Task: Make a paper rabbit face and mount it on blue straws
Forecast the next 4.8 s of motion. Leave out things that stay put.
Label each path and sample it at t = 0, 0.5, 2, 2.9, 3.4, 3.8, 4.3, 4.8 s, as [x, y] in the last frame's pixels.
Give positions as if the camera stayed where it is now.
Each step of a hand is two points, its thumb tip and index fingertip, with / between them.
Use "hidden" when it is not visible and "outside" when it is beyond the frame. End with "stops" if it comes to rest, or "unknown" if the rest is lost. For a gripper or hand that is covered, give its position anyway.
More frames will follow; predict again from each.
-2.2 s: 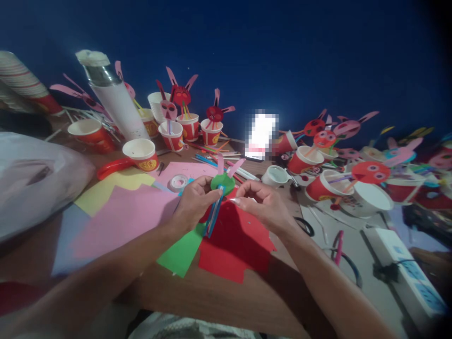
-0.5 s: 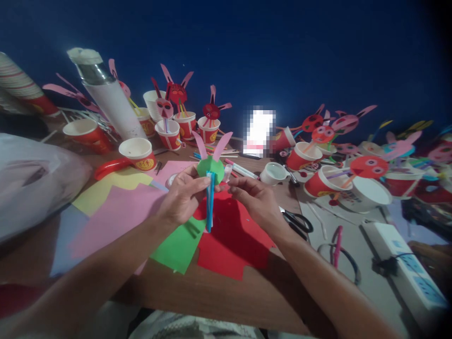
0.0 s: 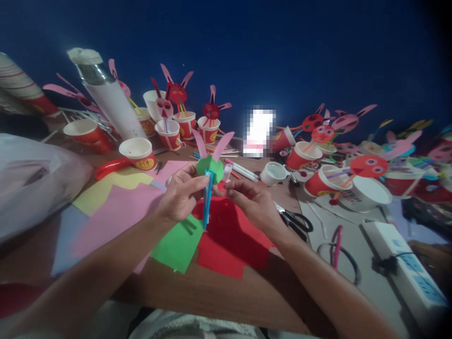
green paper rabbit face with pink ears on blue straws: [210, 176] [208, 174] [202, 167] [223, 182] [225, 185] stops
left hand: [213, 179]/[210, 171] [209, 177]/[208, 173] [204, 170]/[203, 167] [230, 191]/[221, 182] [234, 194]/[226, 184] [234, 195]/[227, 185] [234, 198]/[228, 187] [234, 200]/[228, 188]
right hand: [227, 191]/[225, 190] [231, 194]/[219, 193] [235, 184]/[235, 186] [227, 188]/[234, 196] [231, 189]/[238, 198] stops

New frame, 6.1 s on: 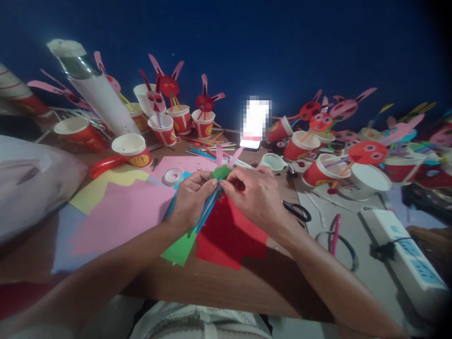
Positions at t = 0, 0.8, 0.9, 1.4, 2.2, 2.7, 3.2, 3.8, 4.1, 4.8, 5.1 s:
green paper rabbit face with pink ears on blue straws: [220, 176] [219, 174] [219, 174] [220, 174] [215, 174] stops
left hand: [222, 181]/[215, 181] [219, 175]/[212, 178] [219, 175]/[212, 178] [219, 177]/[213, 179] [215, 174]/[210, 176] [212, 173]/[207, 175] [211, 173]/[208, 175] [212, 174]/[208, 179] [210, 174]/[204, 181] [212, 174]/[209, 177] [218, 175]/[213, 175]
right hand: [223, 181]/[231, 187] [229, 179]/[228, 167] [230, 179]/[229, 166] [230, 179]/[229, 163] [231, 180]/[228, 162] [229, 179]/[228, 160] [216, 182]/[220, 177] [212, 194]/[211, 193] [213, 195]/[209, 195] [214, 193]/[215, 198] [214, 193]/[214, 198]

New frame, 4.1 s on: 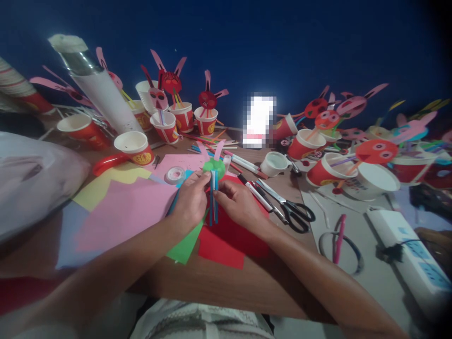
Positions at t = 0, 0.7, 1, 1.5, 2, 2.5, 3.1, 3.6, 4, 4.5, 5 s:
green paper rabbit face with pink ears on blue straws: [213, 174] [214, 174] [215, 174] [218, 175] [222, 177] [224, 177] [224, 176] stops
left hand: [213, 172]/[207, 179] [215, 172]/[212, 175] [221, 174]/[215, 173] [224, 176]/[221, 173] [226, 180]/[224, 177] [228, 181]/[223, 178] [225, 180]/[221, 182] [223, 178]/[220, 180] [221, 176]/[220, 180] [224, 179]/[221, 184] [221, 176]/[218, 181]
right hand: [216, 194]/[211, 194] [217, 191]/[218, 197] [217, 192]/[216, 197] [226, 173]/[226, 177] [227, 176]/[229, 180] [228, 175]/[230, 181] [228, 176]/[226, 177] [224, 179]/[225, 179] [226, 177]/[230, 183] stops

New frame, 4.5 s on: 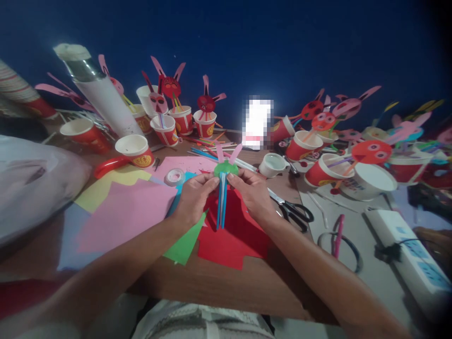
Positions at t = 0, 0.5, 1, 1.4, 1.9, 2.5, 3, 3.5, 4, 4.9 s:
green paper rabbit face with pink ears on blue straws: [225, 175] [222, 175] [219, 171] [217, 171] [219, 170] [224, 165] [212, 171] [216, 170] [222, 176] [221, 177]
left hand: [222, 180]/[219, 185] [220, 177]/[217, 182] [219, 174]/[222, 178] [219, 175]/[215, 176] [221, 177]/[219, 177] [219, 176]/[213, 173] [226, 182]/[221, 177] [225, 182]/[224, 181] [230, 188]/[228, 184] [223, 180]/[220, 188]
right hand: [228, 175]/[230, 179] [228, 177]/[230, 181] [226, 180]/[228, 184] [219, 186]/[225, 187] [219, 188]/[225, 192] [224, 183]/[228, 187] [219, 190]/[221, 188] [233, 169]/[225, 170] [227, 177]/[231, 180] [228, 178]/[232, 184]

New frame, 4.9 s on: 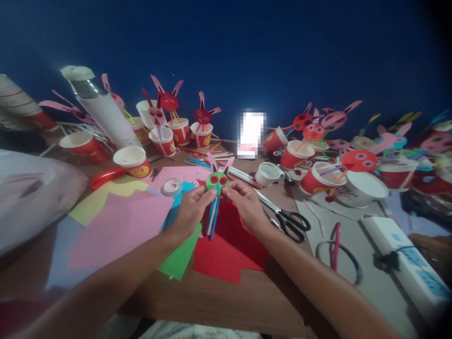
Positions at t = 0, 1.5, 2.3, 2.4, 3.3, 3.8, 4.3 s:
left hand: [219, 190]/[217, 199] [215, 188]/[210, 191] [211, 183]/[207, 184] [212, 184]/[207, 185] [209, 178]/[214, 188] [214, 187]/[210, 192] [211, 186]/[215, 189]
right hand: [224, 188]/[228, 194] [220, 192]/[220, 192] [210, 203]/[217, 204] [210, 203]/[217, 205] [213, 201]/[218, 203] stops

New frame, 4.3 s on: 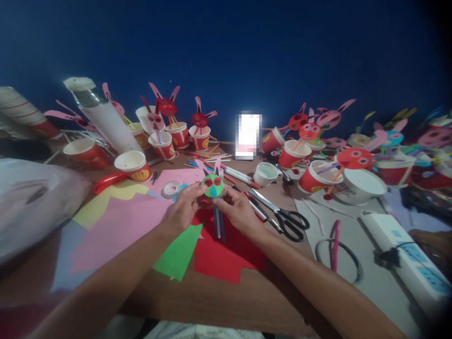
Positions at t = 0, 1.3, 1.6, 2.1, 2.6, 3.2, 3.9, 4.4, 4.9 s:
left hand: [209, 187]/[213, 190] [215, 193]/[213, 193] [213, 192]/[213, 193] [208, 188]/[207, 196] [216, 193]/[213, 195] [213, 188]/[213, 197] [193, 176]/[210, 191] [210, 190]/[207, 194] [213, 192]/[211, 194]

